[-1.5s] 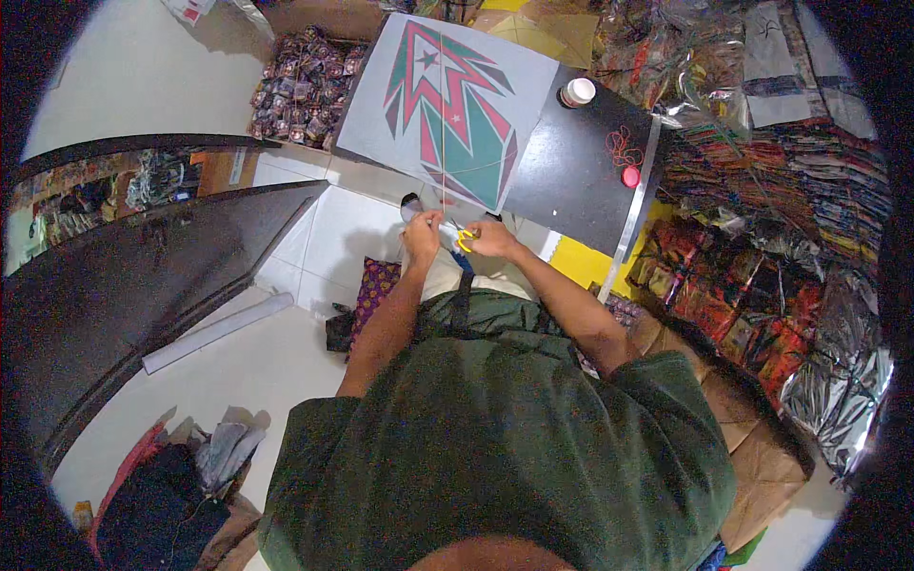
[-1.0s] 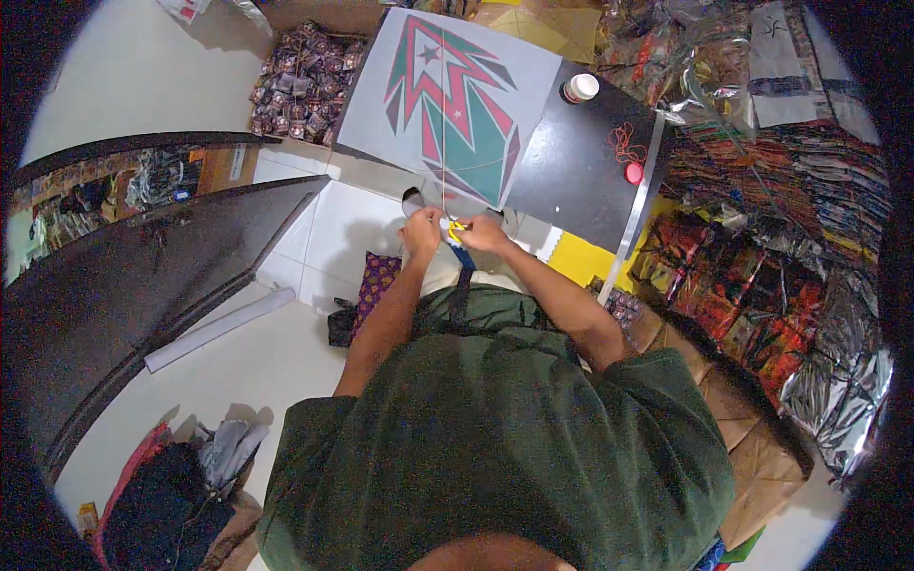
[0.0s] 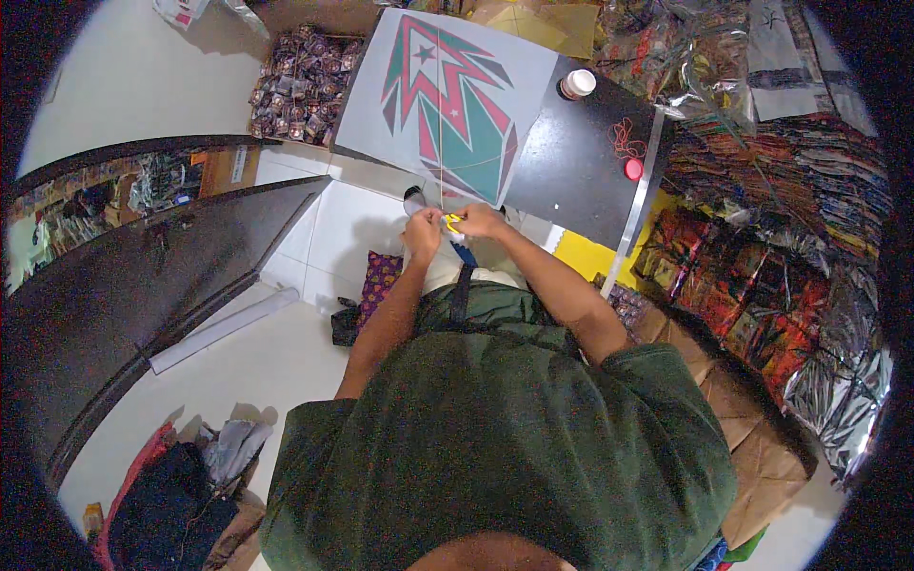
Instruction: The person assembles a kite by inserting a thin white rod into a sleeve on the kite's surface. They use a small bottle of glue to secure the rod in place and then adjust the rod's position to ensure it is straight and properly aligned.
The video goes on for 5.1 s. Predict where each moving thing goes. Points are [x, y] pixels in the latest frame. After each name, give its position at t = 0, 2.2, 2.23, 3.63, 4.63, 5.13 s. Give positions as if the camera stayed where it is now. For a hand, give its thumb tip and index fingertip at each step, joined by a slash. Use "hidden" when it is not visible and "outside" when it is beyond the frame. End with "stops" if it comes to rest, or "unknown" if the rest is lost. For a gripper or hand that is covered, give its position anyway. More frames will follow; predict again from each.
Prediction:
yellow-handled scissors: [451, 221] [603, 212] stops
thin bamboo kite frame: [441, 163] [417, 143] [413, 140] outside [294, 39] [307, 69]
left hand: [438, 212]/[435, 212] [413, 186]/[413, 187] [408, 184]/[408, 184] outside [295, 49]/[297, 38] [308, 78]/[304, 71]
right hand: [449, 226]/[451, 218] [564, 184]/[561, 187] [564, 181]/[561, 185] [340, 27]/[343, 21] [604, 105]/[612, 98] [566, 98]/[575, 94]

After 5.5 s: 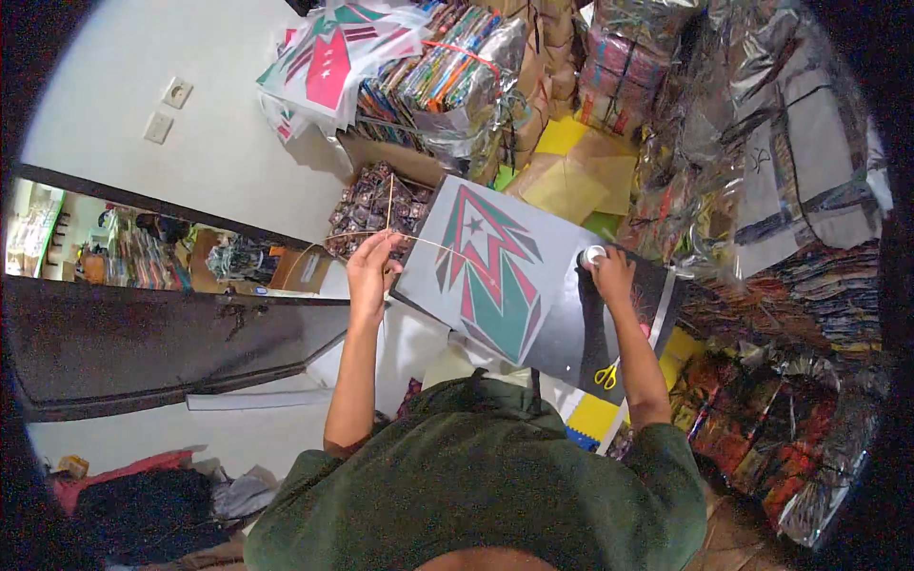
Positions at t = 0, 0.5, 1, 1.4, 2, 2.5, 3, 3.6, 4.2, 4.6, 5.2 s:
thin bamboo kite frame: [388, 233] [398, 206] [375, 209] [365, 211] [368, 213] [375, 214] [381, 220] stops
left hand: [386, 239]/[391, 230] [391, 215]/[399, 209] [370, 218]/[382, 212] [358, 219]/[371, 217] [358, 222]/[371, 219] [365, 222]/[376, 216] [371, 230]/[383, 226] stops
right hand: [592, 266]/[597, 262] [565, 232]/[577, 216] [386, 239]/[434, 176] [375, 224]/[384, 169] [372, 223]/[366, 179] [373, 232]/[365, 192] [388, 209]/[395, 175] [390, 219]/[404, 189] [392, 226]/[400, 200] [382, 228]/[392, 196] [382, 251]/[372, 215]

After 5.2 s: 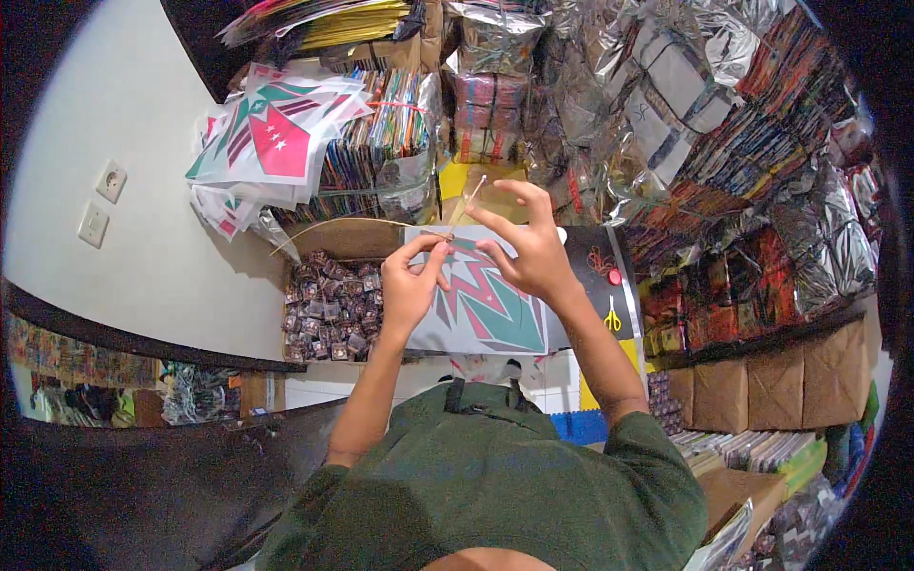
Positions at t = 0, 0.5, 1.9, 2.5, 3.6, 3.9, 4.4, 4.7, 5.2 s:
thin bamboo kite frame: [448, 236] [459, 245] [563, 223] [566, 223] [479, 232] [467, 236] [470, 242] [471, 241] [496, 228]
left hand: [443, 245]/[447, 242] [451, 253]/[457, 251] [561, 231]/[559, 228] [565, 228]/[561, 227] [477, 239]/[479, 237] [463, 243]/[467, 240] [463, 250]/[468, 247] [464, 250]/[470, 247] [490, 236]/[494, 233]
right hand: [481, 239]/[476, 203] [494, 249]/[490, 212] [594, 241]/[586, 210] [589, 250]/[580, 218] [524, 231]/[520, 191] [511, 248]/[508, 208] [533, 220]/[529, 194] [539, 238]/[540, 198] [538, 238]/[540, 197]

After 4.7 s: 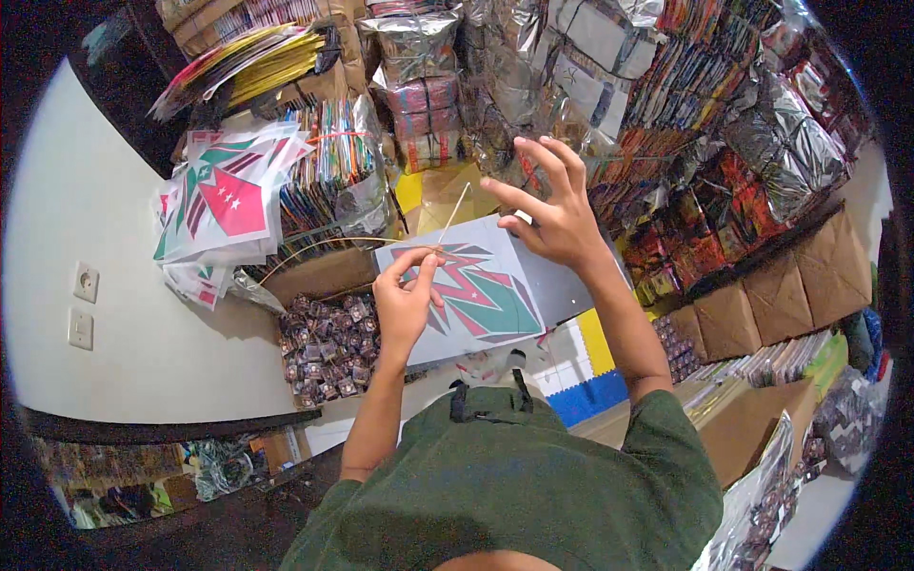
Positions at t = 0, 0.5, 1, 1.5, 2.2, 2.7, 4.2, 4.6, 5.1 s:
thin bamboo kite frame: [437, 246] [457, 226] [466, 196] [441, 196] [451, 191] [453, 207] [447, 243] [450, 243] [459, 244]
left hand: [432, 256]/[438, 252] [454, 236]/[457, 232] [466, 205]/[466, 199] [447, 209]/[442, 199] [455, 204]/[450, 198] [450, 229]/[451, 222] [440, 275]/[444, 262] [442, 279]/[448, 264] [451, 278]/[456, 263]
right hand: [499, 224]/[489, 186] [499, 224]/[490, 185] [549, 186]/[546, 171] [518, 235]/[518, 226] [521, 188]/[518, 179] [491, 222]/[478, 194] [474, 268]/[462, 239] [484, 258]/[471, 228] [501, 238]/[490, 204]

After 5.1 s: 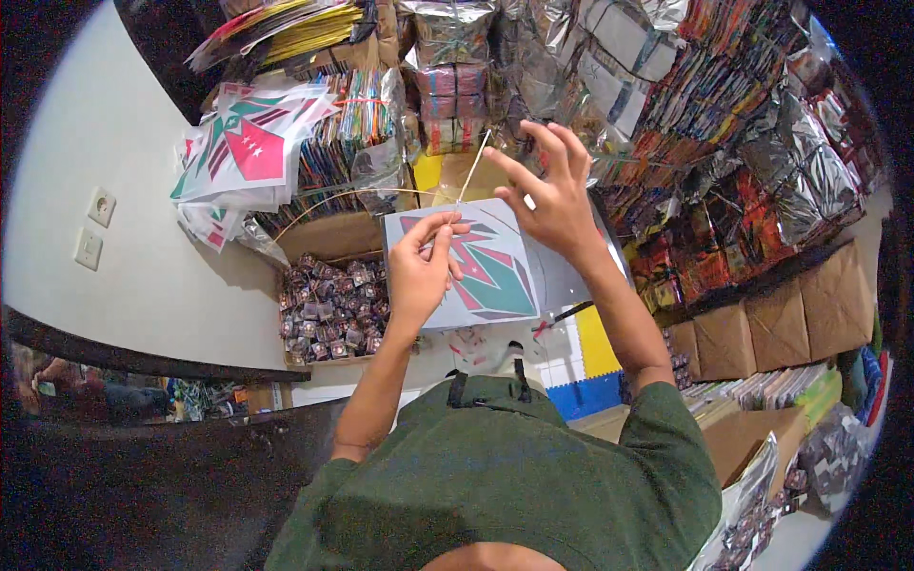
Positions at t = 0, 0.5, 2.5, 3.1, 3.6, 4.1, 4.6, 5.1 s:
thin bamboo kite frame: [460, 197] [493, 183] [498, 170] [463, 164] [442, 164] [454, 178] [460, 170] [496, 141]
left hand: [448, 227]/[455, 216] [481, 211]/[488, 202] [491, 203]/[497, 202] [459, 203]/[468, 201] [437, 211]/[445, 209] [441, 223]/[447, 214] [452, 219]/[464, 218] [495, 188]/[502, 185]
right hand: [499, 194]/[491, 159] [541, 164]/[538, 130] [516, 215]/[501, 177] [480, 213]/[469, 176] [459, 221]/[450, 185] [450, 228]/[446, 200] [465, 234]/[459, 210] [505, 197]/[495, 177]

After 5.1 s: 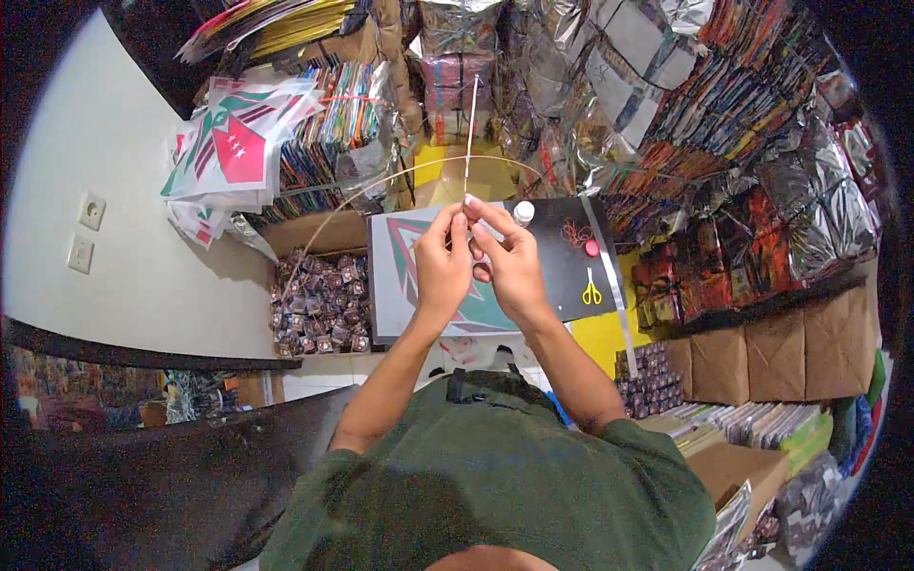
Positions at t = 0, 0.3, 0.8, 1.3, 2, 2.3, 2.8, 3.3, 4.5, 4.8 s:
thin bamboo kite frame: [467, 160] [504, 146] [525, 136] [523, 146] [423, 176] [409, 185] [405, 190] [409, 194] [535, 150] [547, 152]
left hand: [463, 215]/[473, 209] [499, 197]/[504, 192] [520, 188]/[529, 191] [512, 198]/[516, 195] [407, 238]/[420, 237] [389, 250]/[403, 248] [380, 258]/[394, 255] [384, 260]/[399, 259] [521, 217]/[529, 213] [532, 217]/[540, 214]
right hand: [472, 228]/[463, 202] [507, 208]/[497, 182] [537, 204]/[530, 178] [533, 210]/[524, 183] [470, 236]/[444, 196] [436, 244]/[398, 205] [425, 243]/[395, 201] [433, 243]/[416, 195] [570, 201]/[562, 170] [564, 199]/[554, 174]

